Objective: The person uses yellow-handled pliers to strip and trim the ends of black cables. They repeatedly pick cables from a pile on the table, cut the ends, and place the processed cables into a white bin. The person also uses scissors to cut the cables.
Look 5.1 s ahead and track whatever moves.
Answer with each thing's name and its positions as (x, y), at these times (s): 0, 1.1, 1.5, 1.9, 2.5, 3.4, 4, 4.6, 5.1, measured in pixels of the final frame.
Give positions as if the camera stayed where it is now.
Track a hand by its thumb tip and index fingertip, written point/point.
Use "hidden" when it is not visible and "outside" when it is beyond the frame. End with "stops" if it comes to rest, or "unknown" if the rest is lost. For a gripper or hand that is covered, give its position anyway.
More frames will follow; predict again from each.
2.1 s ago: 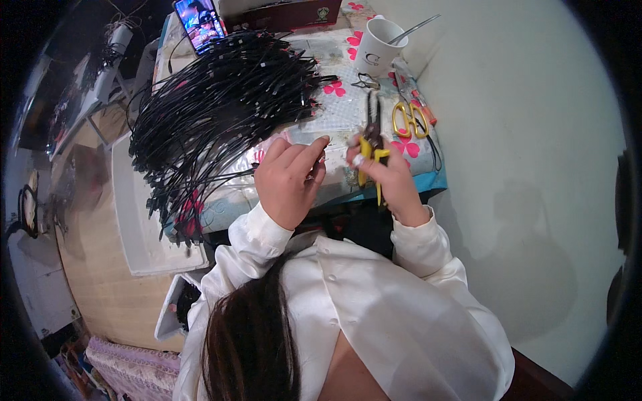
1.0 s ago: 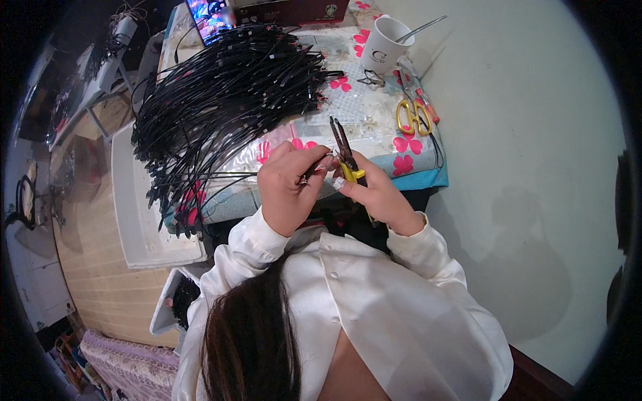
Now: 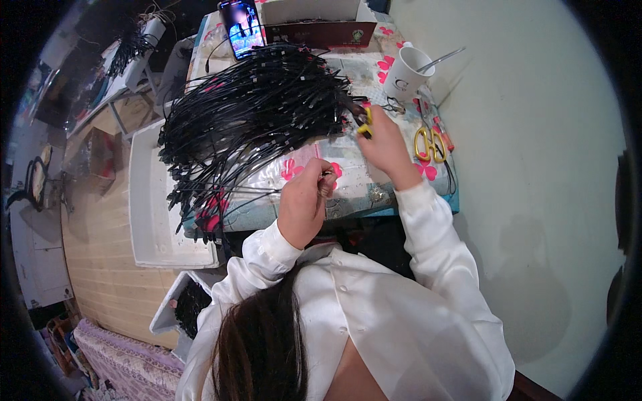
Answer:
yellow-handled pliers: (361, 119) (358, 86) (366, 144) (358, 175) (343, 192) (348, 192) (364, 121) (342, 124) (351, 146)
bunch of black cables: (269, 191) (256, 186) (252, 185) (251, 193) (254, 196) (255, 200) (258, 195) (256, 195) (257, 185)
left hand: (332, 180)/(330, 171) (314, 170)/(318, 160) (312, 179)/(326, 136) (317, 188)/(322, 164) (324, 192)/(324, 169) (327, 192)/(328, 179) (315, 184)/(319, 168) (317, 181)/(319, 169) (315, 184)/(328, 152)
right hand: (358, 137)/(367, 117) (343, 94)/(358, 93) (340, 151)/(350, 129) (341, 189)/(337, 172) (331, 210)/(333, 189) (339, 212)/(337, 187) (353, 134)/(362, 119) (344, 142)/(345, 118) (342, 156)/(340, 131)

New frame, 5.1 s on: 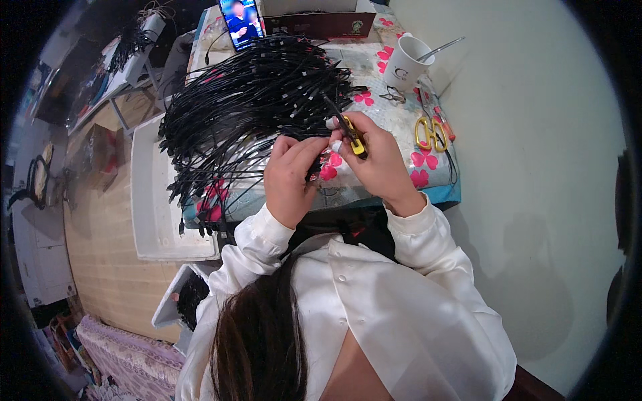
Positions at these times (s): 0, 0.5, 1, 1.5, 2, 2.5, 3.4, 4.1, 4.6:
yellow-handled pliers: (350, 134) (344, 180) (342, 177) (346, 178) (361, 160) (363, 133) (353, 176) (349, 183) (372, 159)
left hand: (315, 173)/(327, 139) (313, 181)/(323, 149) (318, 181)/(325, 152) (316, 186)/(326, 159) (315, 181)/(328, 157) (317, 172)/(333, 139) (325, 184)/(333, 155) (328, 185)/(333, 154) (320, 175)/(327, 152)
right hand: (342, 144)/(339, 119) (331, 198)/(331, 179) (331, 197)/(334, 174) (332, 199)/(331, 168) (346, 175)/(353, 161) (351, 141)/(357, 125) (342, 193)/(343, 172) (333, 202)/(337, 178) (350, 173)/(356, 165)

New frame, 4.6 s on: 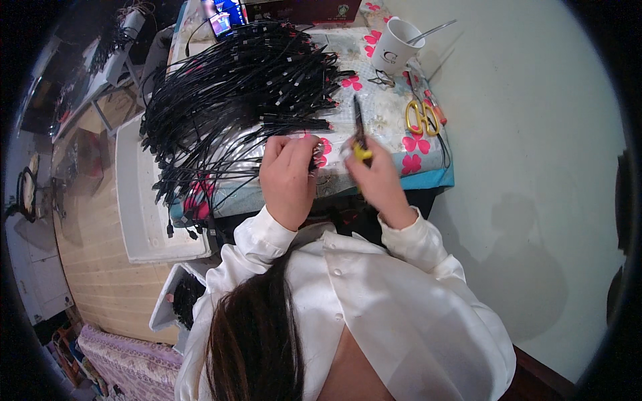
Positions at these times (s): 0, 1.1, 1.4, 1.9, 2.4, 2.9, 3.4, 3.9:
yellow-handled pliers: (362, 145) (344, 156) (344, 158) (345, 157) (340, 164) (343, 165) (342, 191) (336, 173)
bunch of black cables: (251, 170) (249, 160) (250, 163) (251, 164) (251, 163) (252, 162) (236, 161) (249, 164)
left hand: (309, 164)/(316, 139) (321, 159)/(325, 136) (322, 160)/(325, 137) (324, 156)/(326, 139) (322, 157)/(324, 135) (318, 160)/(323, 136) (303, 147)/(301, 136) (297, 175)/(301, 161)
right hand: (340, 160)/(346, 152) (332, 177)/(330, 160) (332, 177)/(332, 158) (334, 175)/(336, 159) (326, 183)/(323, 157) (327, 180)/(329, 174) (324, 199)/(326, 193) (324, 183)/(325, 170)

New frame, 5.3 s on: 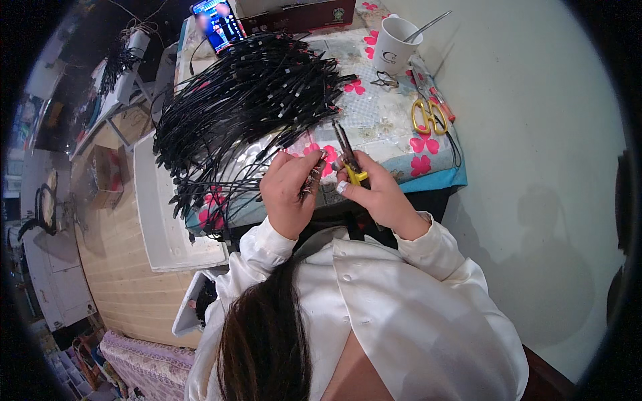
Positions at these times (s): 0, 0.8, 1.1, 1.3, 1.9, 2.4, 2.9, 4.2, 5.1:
yellow-handled pliers: (352, 167) (347, 175) (354, 172) (352, 182) (353, 186) (370, 144) (360, 113) (370, 133) (349, 169)
left hand: (315, 175)/(318, 151) (320, 184)/(327, 153) (325, 181)/(327, 165) (328, 182)/(329, 173) (331, 185)/(330, 177) (325, 180)/(325, 170) (319, 150)/(319, 132) (326, 162)/(329, 146) (325, 167)/(325, 153)
right hand: (340, 188)/(337, 167) (335, 195)/(338, 173) (343, 195)/(339, 178) (346, 206)/(334, 184) (349, 211)/(335, 185) (355, 158)/(358, 142) (349, 125)/(352, 102) (344, 149)/(346, 129) (339, 187)/(332, 168)

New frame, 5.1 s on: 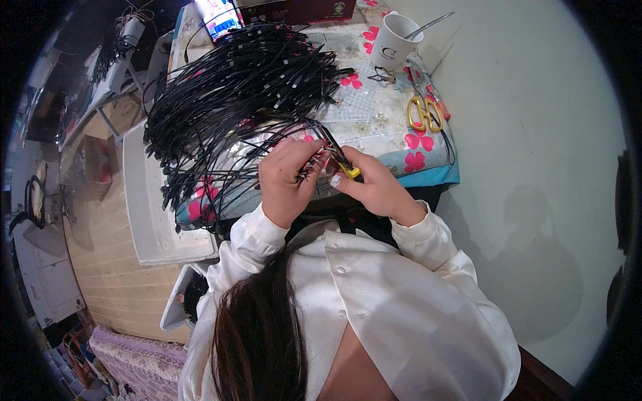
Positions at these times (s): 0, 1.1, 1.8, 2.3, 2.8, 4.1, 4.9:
yellow-handled pliers: (344, 162) (341, 165) (343, 143) (354, 158) (344, 166) (325, 124) (336, 160)
left hand: (320, 160)/(321, 146) (320, 168)/(324, 142) (312, 158)/(309, 140) (322, 167)/(325, 147) (319, 163)/(322, 150) (319, 175)/(312, 164) (311, 156)/(308, 146)
right hand: (333, 181)/(327, 161) (330, 183)/(334, 169) (334, 157)/(337, 136) (342, 175)/(335, 157) (335, 187)/(333, 167) (328, 137)/(335, 120) (326, 178)/(325, 160)

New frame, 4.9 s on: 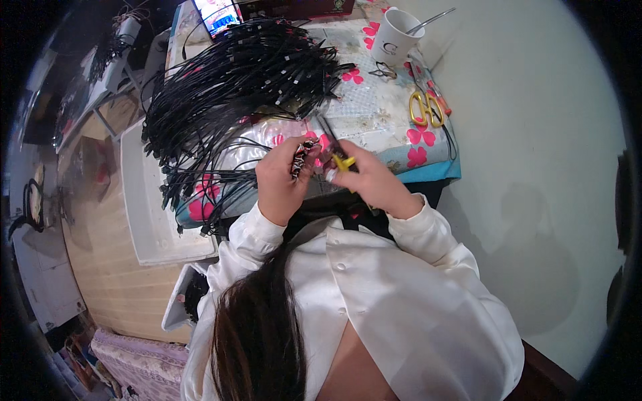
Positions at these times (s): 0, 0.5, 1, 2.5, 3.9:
yellow-handled pliers: (339, 155) (340, 162) (338, 160) (350, 150) (229, 159)
bunch of black cables: (249, 178) (251, 179) (250, 179) (132, 240) (153, 370)
left hand: (313, 152)/(310, 142) (316, 154)/(313, 146) (311, 152)/(312, 137) (65, 274)/(74, 258) outside
right hand: (328, 174)/(328, 155) (334, 182)/(330, 152) (325, 183)/(323, 162) (338, 168)/(336, 148) (239, 161)/(216, 152)

